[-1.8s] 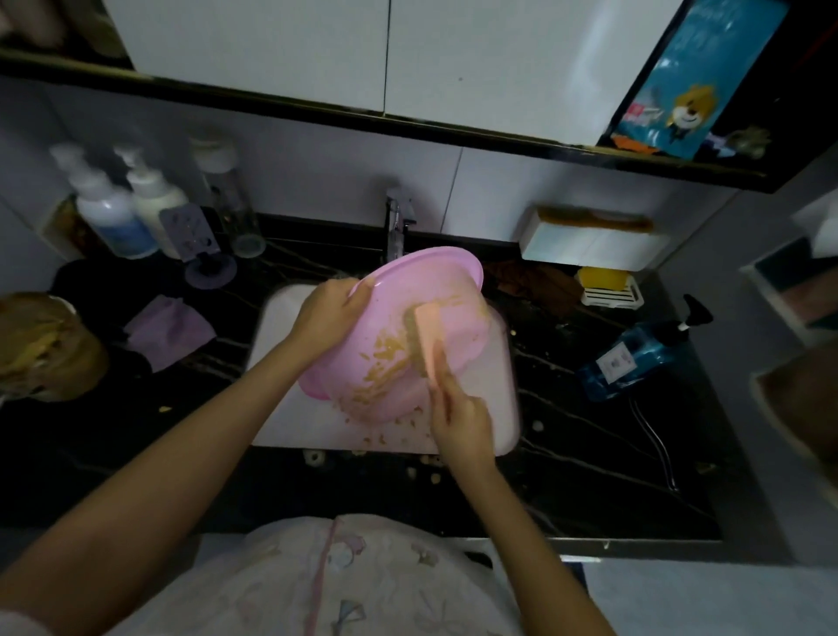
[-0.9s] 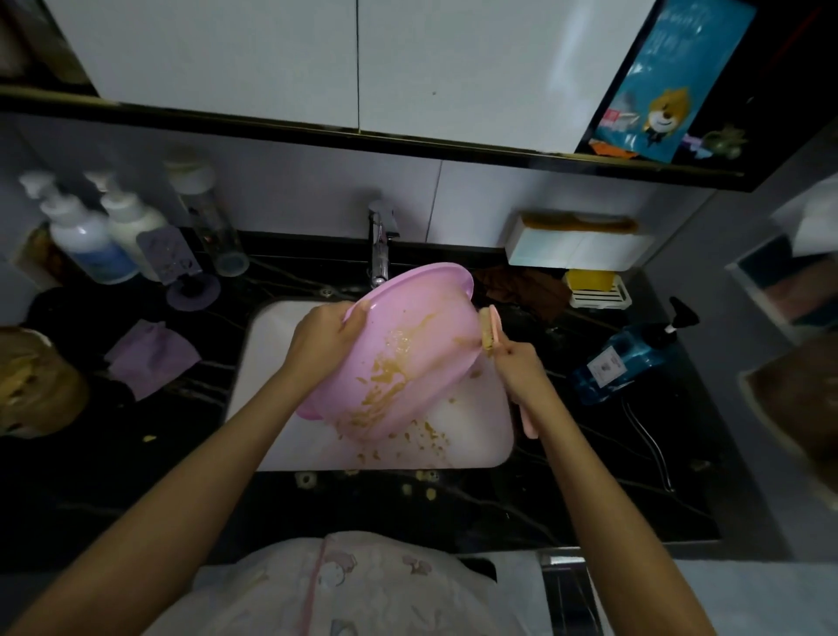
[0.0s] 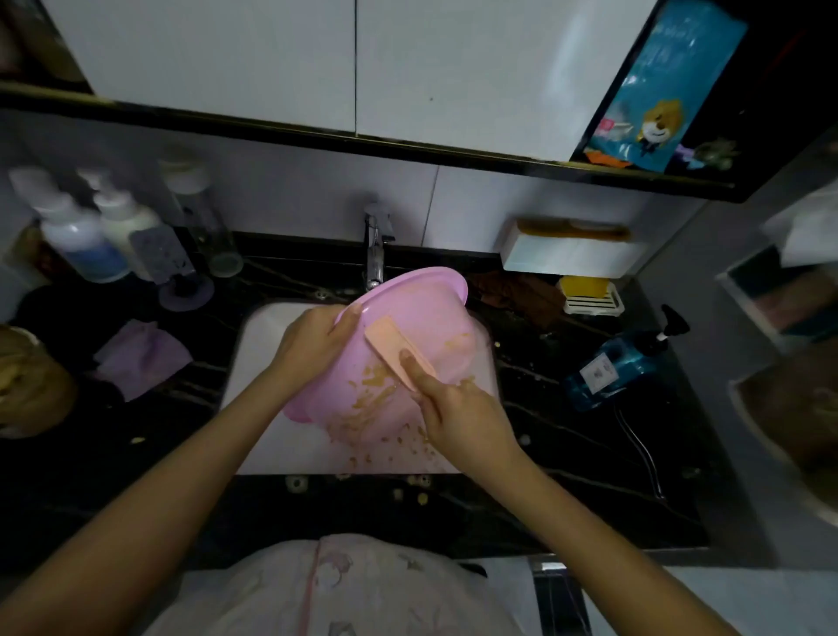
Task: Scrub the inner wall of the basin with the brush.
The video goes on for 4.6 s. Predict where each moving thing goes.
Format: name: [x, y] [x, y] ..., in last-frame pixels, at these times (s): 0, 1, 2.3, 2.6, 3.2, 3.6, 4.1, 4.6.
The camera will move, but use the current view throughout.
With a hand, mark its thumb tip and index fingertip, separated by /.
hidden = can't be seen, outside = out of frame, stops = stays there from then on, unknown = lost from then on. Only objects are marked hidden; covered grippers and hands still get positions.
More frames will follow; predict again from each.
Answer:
peach scrub brush: [410, 372] [401, 363] [436, 373] [452, 361] [464, 333] [483, 339] [476, 351] [425, 340]
left hand: [356, 304]/[344, 335] [354, 299]/[342, 332] [346, 302]/[336, 332] [348, 306]/[333, 342] [356, 315]/[340, 351] [364, 319]/[348, 354] [354, 313]/[335, 349] [343, 326]/[332, 332]
right hand: [417, 386]/[403, 341] [397, 381]/[396, 332] [425, 392]/[443, 347] [446, 373]/[461, 331] [461, 332]/[463, 297] [477, 324]/[482, 326] [462, 336]/[455, 328] [426, 362]/[429, 309]

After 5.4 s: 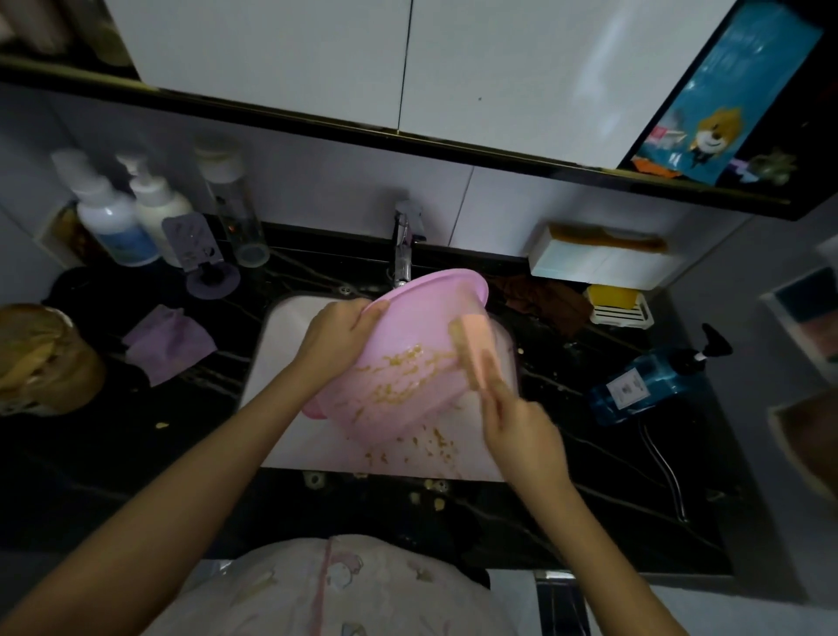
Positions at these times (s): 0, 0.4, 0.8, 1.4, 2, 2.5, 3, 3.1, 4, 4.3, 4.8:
peach scrub brush: [488, 375] [488, 389] [457, 378] [461, 388] [496, 396] [479, 360] [474, 393] [453, 393] [431, 415] [429, 429] [422, 437]
left hand: [380, 299]/[367, 332] [382, 292]/[365, 325] [381, 292]/[367, 323] [383, 296]/[367, 330] [390, 306]/[378, 326] [388, 305]/[370, 335] [382, 292]/[364, 326] [382, 293]/[363, 325] [381, 291]/[361, 325] [387, 296]/[367, 330] [373, 285]/[346, 321]
right hand: [483, 388]/[486, 343] [486, 379]/[503, 346] [450, 383]/[477, 349] [448, 399]/[466, 351] [484, 400]/[505, 359] [482, 349]/[513, 327] [481, 376]/[508, 354] [455, 379]/[481, 359] [421, 399]/[438, 390] [405, 425]/[404, 408] [427, 412]/[407, 417]

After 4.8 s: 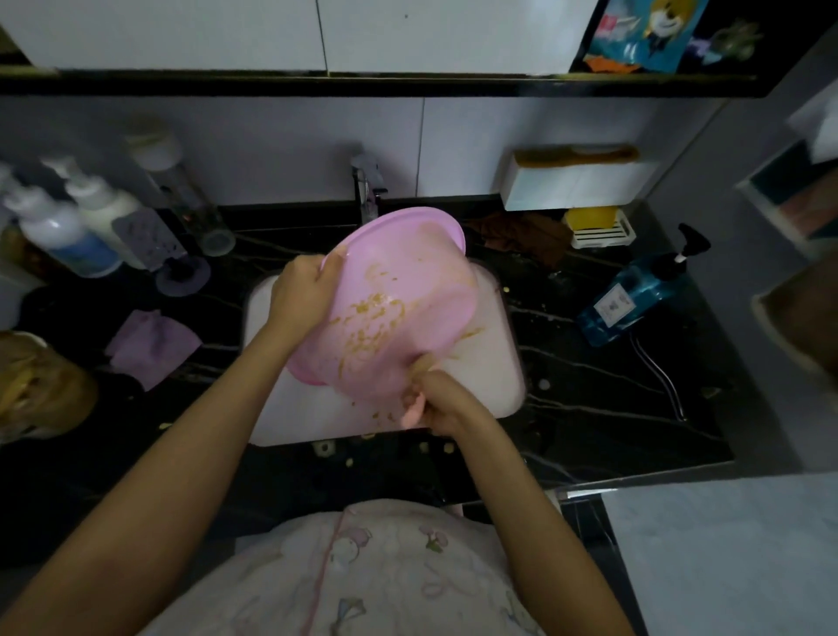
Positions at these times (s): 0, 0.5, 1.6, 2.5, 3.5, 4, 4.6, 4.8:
pink plastic basin: [390, 303] [387, 299] [386, 299] [372, 312] stops
peach scrub brush: [419, 388] [422, 370] [378, 397] [427, 362] [435, 348] [386, 401] [426, 352] [381, 353]
left hand: [339, 247]/[320, 289] [337, 243]/[319, 286] [339, 242]/[318, 286] [288, 252]/[284, 302] [289, 255]/[286, 306] [287, 255]/[286, 302] stops
right hand: [421, 364]/[401, 373] [407, 375]/[402, 351] [377, 387]/[358, 380] [409, 366]/[429, 337] [409, 358]/[432, 329] [376, 408]/[421, 363] [403, 357]/[435, 323] [364, 357]/[423, 317]

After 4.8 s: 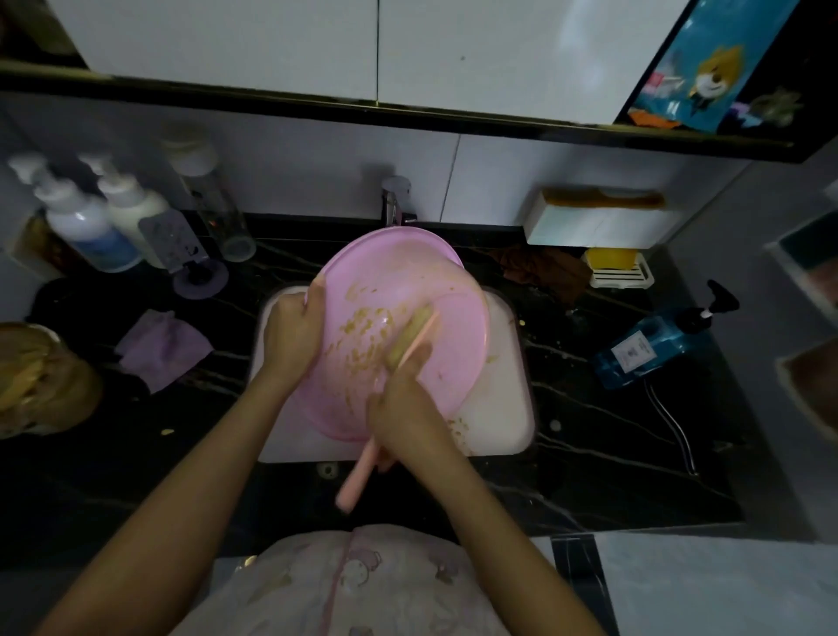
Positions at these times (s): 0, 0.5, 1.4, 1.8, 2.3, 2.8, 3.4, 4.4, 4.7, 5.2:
pink plastic basin: [394, 334] [390, 338] [396, 337] [388, 337] [405, 338] [400, 339] [400, 337] [407, 338] [405, 337] [412, 343]
peach scrub brush: [397, 383] [460, 334] [442, 403] [413, 342] [435, 307] [495, 301] [495, 305] [509, 327] [505, 336] [429, 355]
left hand: [314, 275]/[312, 323] [313, 281]/[311, 326] [316, 280]/[315, 327] [307, 293]/[319, 301] [316, 369]/[322, 388] [338, 298]/[339, 327] [346, 285]/[341, 325] [354, 288]/[344, 331] [351, 290]/[341, 332] [373, 290]/[352, 332]
right hand: [380, 385]/[442, 349] [440, 341]/[488, 309] [417, 411]/[444, 380] [405, 371]/[429, 287] [443, 309]/[443, 281] [485, 291]/[482, 268] [490, 301]/[486, 265] [503, 327]/[505, 299] [496, 345]/[504, 300] [430, 377]/[420, 322]

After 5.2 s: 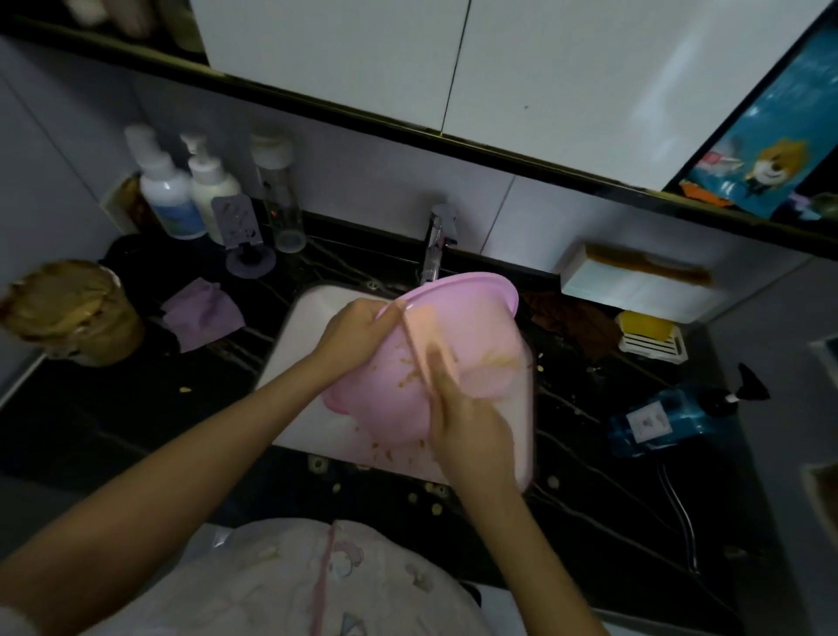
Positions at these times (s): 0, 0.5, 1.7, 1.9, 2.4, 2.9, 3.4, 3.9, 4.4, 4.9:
pink plastic basin: [426, 357] [423, 353] [437, 347] [425, 351] [426, 359] [423, 358] [427, 365] [439, 370] [437, 361] [430, 364]
peach scrub brush: [439, 370] [475, 394] [454, 384] [497, 366] [508, 364] [464, 394] [535, 385] [498, 368] [423, 387] [458, 367]
left hand: [400, 298]/[372, 333] [389, 294]/[364, 327] [355, 326]/[356, 331] [352, 328]/[346, 350] [394, 307]/[391, 336] [391, 301]/[384, 332] [401, 315]/[394, 347] [421, 325]/[410, 351] [398, 314]/[407, 322] [384, 328]/[378, 349]
right hand: [435, 391]/[437, 336] [475, 421]/[478, 372] [449, 416]/[459, 365] [487, 376]/[503, 332] [497, 363]/[513, 326] [459, 412]/[478, 370] [527, 359]/[534, 338] [488, 356]/[508, 328] [413, 407]/[438, 344] [446, 371]/[466, 324]

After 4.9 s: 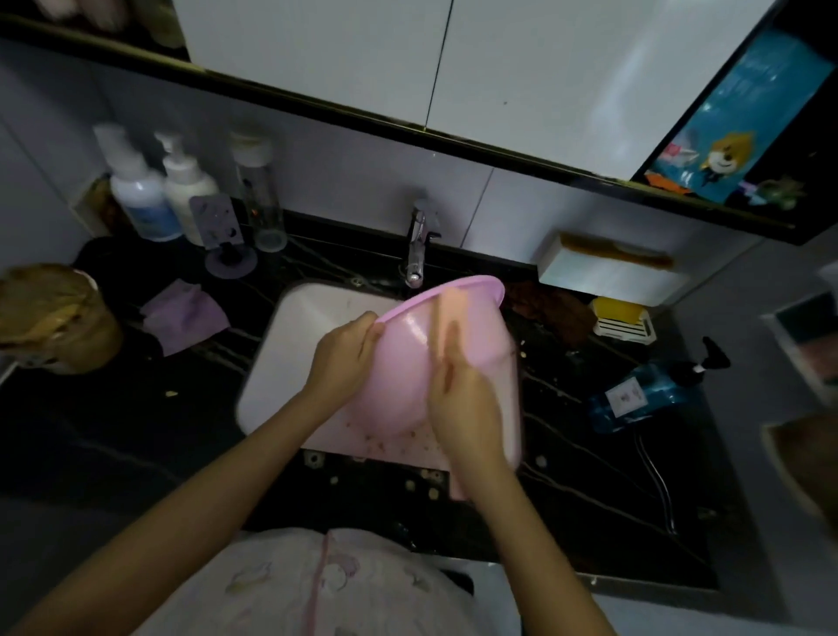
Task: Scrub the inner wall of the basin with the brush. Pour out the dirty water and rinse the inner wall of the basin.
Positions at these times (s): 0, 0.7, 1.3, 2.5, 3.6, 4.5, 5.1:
pink plastic basin: [423, 354] [427, 350] [420, 345] [417, 342] [417, 342] [413, 340] [441, 373]
peach scrub brush: [450, 354] [451, 352] [492, 369] [435, 394] [397, 444] [410, 401] [575, 346]
left hand: [376, 321]/[371, 342] [385, 308]/[385, 331] [377, 299]/[374, 321] [369, 298]/[366, 315] [368, 298]/[366, 313] [373, 285]/[370, 310] [392, 395]/[395, 382]
right hand: [440, 359]/[456, 313] [445, 364]/[459, 321] [490, 371]/[505, 344] [451, 362]/[454, 359] [394, 422]/[383, 409] [418, 446]/[412, 381] [554, 369]/[576, 334]

